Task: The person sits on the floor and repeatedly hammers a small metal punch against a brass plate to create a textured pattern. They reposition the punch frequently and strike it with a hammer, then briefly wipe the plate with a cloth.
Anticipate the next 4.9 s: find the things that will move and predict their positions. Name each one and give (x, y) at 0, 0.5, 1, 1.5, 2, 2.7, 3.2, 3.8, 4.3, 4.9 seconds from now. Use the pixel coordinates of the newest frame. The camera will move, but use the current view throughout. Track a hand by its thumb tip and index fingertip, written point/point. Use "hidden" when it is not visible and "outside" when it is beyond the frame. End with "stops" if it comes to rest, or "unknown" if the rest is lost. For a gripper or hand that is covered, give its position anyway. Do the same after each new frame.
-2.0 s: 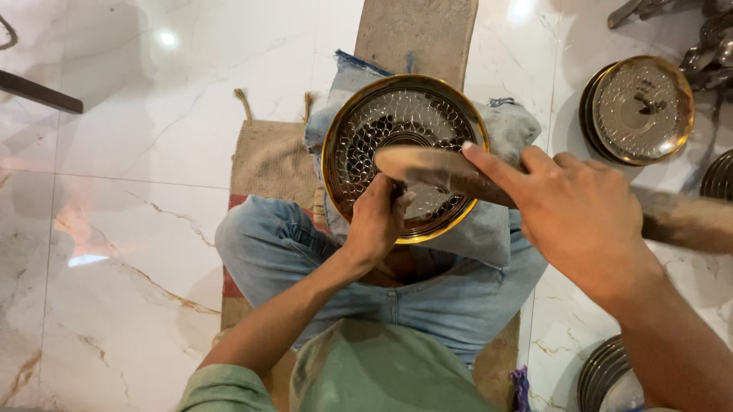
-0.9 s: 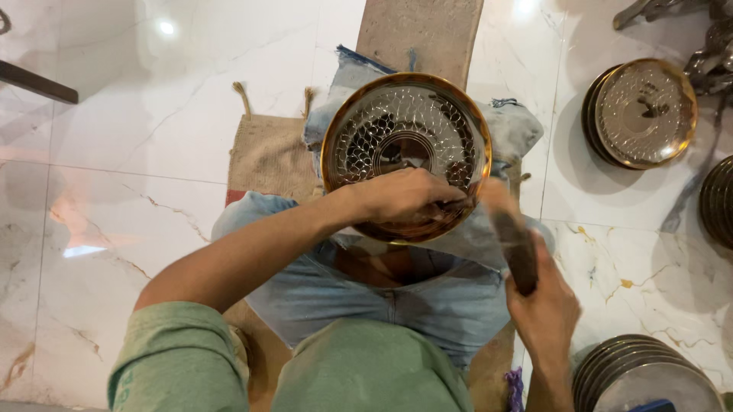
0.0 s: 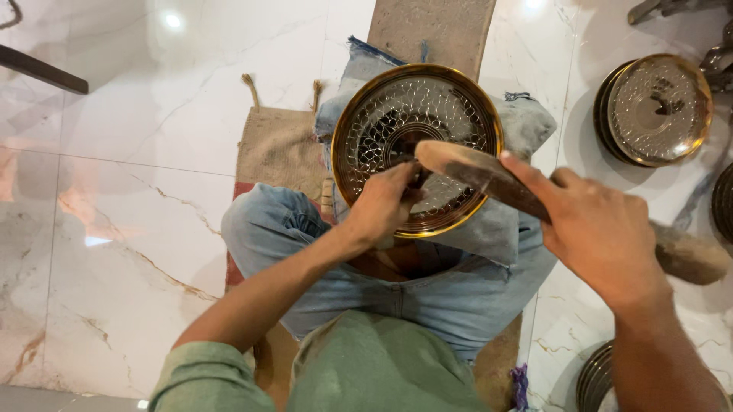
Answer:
long wooden mallet stick: (561, 208) (540, 206) (603, 189) (567, 278) (543, 230) (545, 194) (571, 242) (510, 304) (551, 235) (542, 173)
small metal punch: (417, 180) (419, 180) (447, 180) (467, 215) (448, 193) (449, 189) (463, 205) (457, 241) (442, 199) (384, 191)
left hand: (423, 192)/(423, 170) (435, 194)/(430, 167) (447, 197)/(458, 173) (451, 228)/(481, 215) (443, 209)/(469, 187) (446, 210)/(460, 176) (452, 222)/(474, 203) (437, 245)/(466, 245) (433, 216)/(455, 195) (398, 200)/(386, 190)
right hand: (533, 211)/(526, 139) (494, 224)/(555, 189) (550, 215)/(613, 160) (506, 284)/(552, 261) (525, 256)/(558, 212) (513, 222)/(560, 159) (520, 266)/(555, 230) (473, 312)/(521, 297) (507, 262)/(552, 215) (503, 180)/(441, 121)

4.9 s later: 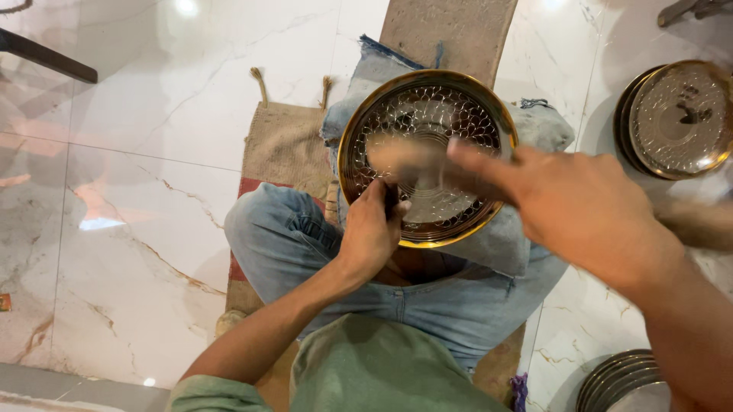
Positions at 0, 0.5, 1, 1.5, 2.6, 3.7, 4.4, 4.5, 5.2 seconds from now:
long wooden mallet stick: (555, 190) (509, 181) (533, 227) (529, 177) (531, 252) (542, 181) (525, 213) (539, 227) (525, 272)
small metal punch: (391, 195) (374, 173) (418, 181) (425, 182) (436, 184) (406, 183) (436, 194) (438, 197) (449, 192)
left hand: (405, 205)/(392, 193) (398, 171)/(383, 160) (425, 200)/(418, 166) (431, 203)/(433, 175) (437, 207)/(443, 175) (416, 198)/(408, 182) (429, 211)/(443, 188) (431, 215)/(449, 191) (443, 213)/(466, 192)
right hand: (514, 194)/(453, 130) (487, 208)/(538, 159) (501, 253)/(548, 210) (530, 210)/(541, 142) (503, 272)/(550, 234) (524, 190)/(487, 129) (513, 242)/(542, 193) (510, 245)/(549, 200) (502, 280)/(550, 259)

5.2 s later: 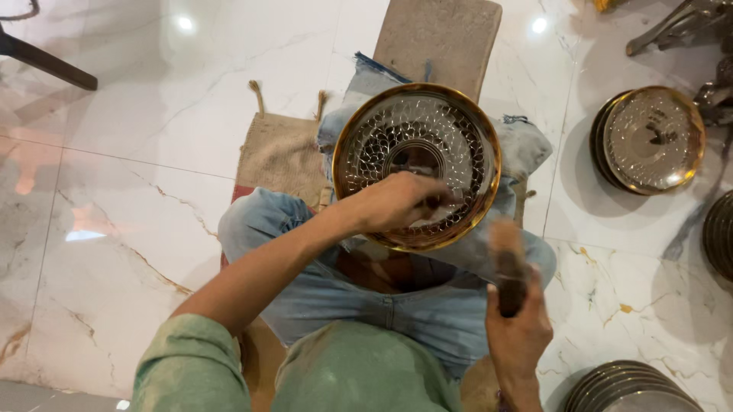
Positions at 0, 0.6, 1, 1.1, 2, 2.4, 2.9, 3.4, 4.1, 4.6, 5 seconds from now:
long wooden mallet stick: (511, 280) (534, 243) (525, 218) (494, 172) (505, 264) (546, 235) (502, 224) (524, 233) (480, 179) (495, 129) (494, 174)
small metal punch: (438, 200) (434, 204) (404, 191) (396, 186) (422, 209) (418, 201) (408, 193) (420, 196) (366, 209) (388, 193) (401, 191)
left hand: (432, 220)/(454, 201) (420, 221)/(443, 196) (404, 204)/(407, 181) (395, 207)/(397, 181) (415, 226)/(436, 202) (407, 221)/(427, 192) (411, 216)/(414, 191) (418, 216)/(430, 185) (387, 214)/(370, 202) (401, 205)/(389, 180) (409, 208)/(404, 183)
right hand: (489, 288)/(534, 268) (498, 257)/(549, 225) (504, 220)/(504, 161) (504, 209)/(485, 153) (495, 271)/(526, 229) (495, 253)/(540, 220) (496, 247)/(506, 188) (509, 237)/(541, 185) (481, 195)/(417, 140) (486, 175)/(496, 97) (514, 210)/(487, 145)

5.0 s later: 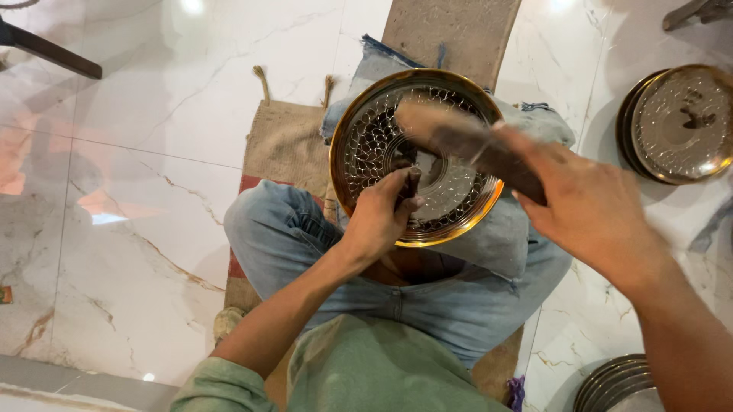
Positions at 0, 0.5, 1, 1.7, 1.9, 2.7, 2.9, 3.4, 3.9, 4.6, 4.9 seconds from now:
long wooden mallet stick: (510, 166) (527, 242) (540, 266) (548, 189) (500, 142) (563, 206) (578, 209) (571, 222) (516, 188) (476, 169) (501, 157)
small metal punch: (410, 183) (450, 206) (436, 191) (398, 189) (395, 190) (413, 190) (406, 192) (408, 195) (284, 205) (350, 188) (355, 185)
left hand: (418, 200)/(414, 174) (437, 223)/(459, 200) (437, 214)/(448, 180) (408, 203)/(400, 179) (411, 202)/(398, 179) (419, 206)/(418, 181) (416, 203)/(407, 185) (417, 201)/(412, 185) (301, 203)/(284, 190) (370, 195)/(350, 179) (370, 196)/(355, 172)
right hand: (530, 205)/(503, 135) (519, 267)/(547, 218) (501, 282)/(558, 254) (513, 193)/(493, 129) (501, 175)/(496, 96) (527, 209)/(524, 139) (541, 211)/(497, 154) (541, 229)/(502, 165) (480, 217)/(534, 175) (469, 194)/(503, 131) (471, 169)/(420, 108)

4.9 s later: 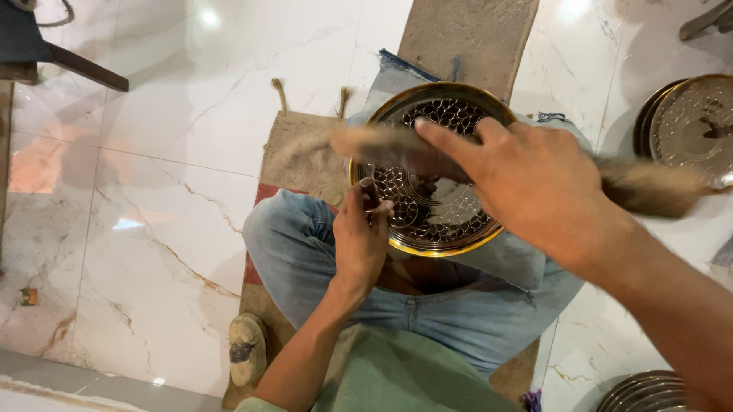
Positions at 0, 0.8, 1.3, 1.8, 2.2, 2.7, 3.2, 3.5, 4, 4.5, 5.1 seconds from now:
long wooden mallet stick: (518, 168) (442, 127) (566, 208) (554, 249) (571, 199) (475, 171) (495, 180) (532, 173) (559, 237) (533, 256) (574, 191)
small metal punch: (370, 195) (372, 207) (412, 197) (408, 193) (404, 198) (373, 220) (379, 215) (392, 206) (443, 208) (391, 156) (417, 203)
left hand: (384, 206)/(370, 182) (393, 208)/(378, 201) (418, 211)/(419, 185) (421, 209)/(414, 182) (409, 212)/(402, 198) (394, 217)/(379, 213) (398, 214)/(386, 214) (407, 213)/(399, 209) (440, 225)/(451, 199) (411, 173)/(409, 154) (440, 213)/(428, 195)
right hand: (487, 180)/(436, 120) (462, 169)/(442, 90) (527, 214)/(511, 154) (528, 278)/(568, 229) (515, 202)/(502, 135) (473, 171)/(411, 124) (471, 192)/(416, 136) (507, 189)/(444, 138) (550, 257)/(554, 191) (490, 272)/(540, 246) (528, 219)/(594, 186)

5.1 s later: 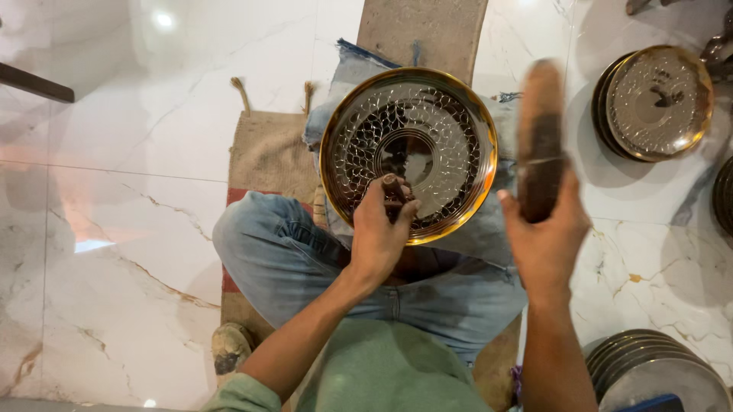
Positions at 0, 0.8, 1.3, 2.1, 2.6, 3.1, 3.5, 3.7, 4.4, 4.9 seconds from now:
long wooden mallet stick: (541, 166) (527, 176) (567, 205) (543, 299) (539, 256) (550, 229) (512, 108) (496, 163) (566, 270) (559, 290)
small metal punch: (392, 192) (405, 192) (449, 196) (467, 225) (460, 211) (395, 188) (391, 189) (400, 187) (461, 217) (463, 215)
left hand: (415, 201)/(401, 184) (419, 201)/(411, 179) (442, 215)/(457, 189) (447, 238)/(481, 223) (445, 226)/(473, 205) (416, 196)/(403, 173) (412, 194)/(397, 180) (416, 194)/(406, 179) (447, 230)/(474, 216) (443, 227)/(478, 214)
right hand: (500, 198)/(559, 160) (514, 183)/(488, 121) (539, 249)/(563, 196) (494, 304)/(565, 283) (506, 284)/(556, 250) (529, 240)/(515, 174) (487, 183)/(509, 92) (519, 199)/(482, 131) (506, 276)/(554, 252) (503, 287)/(570, 269)

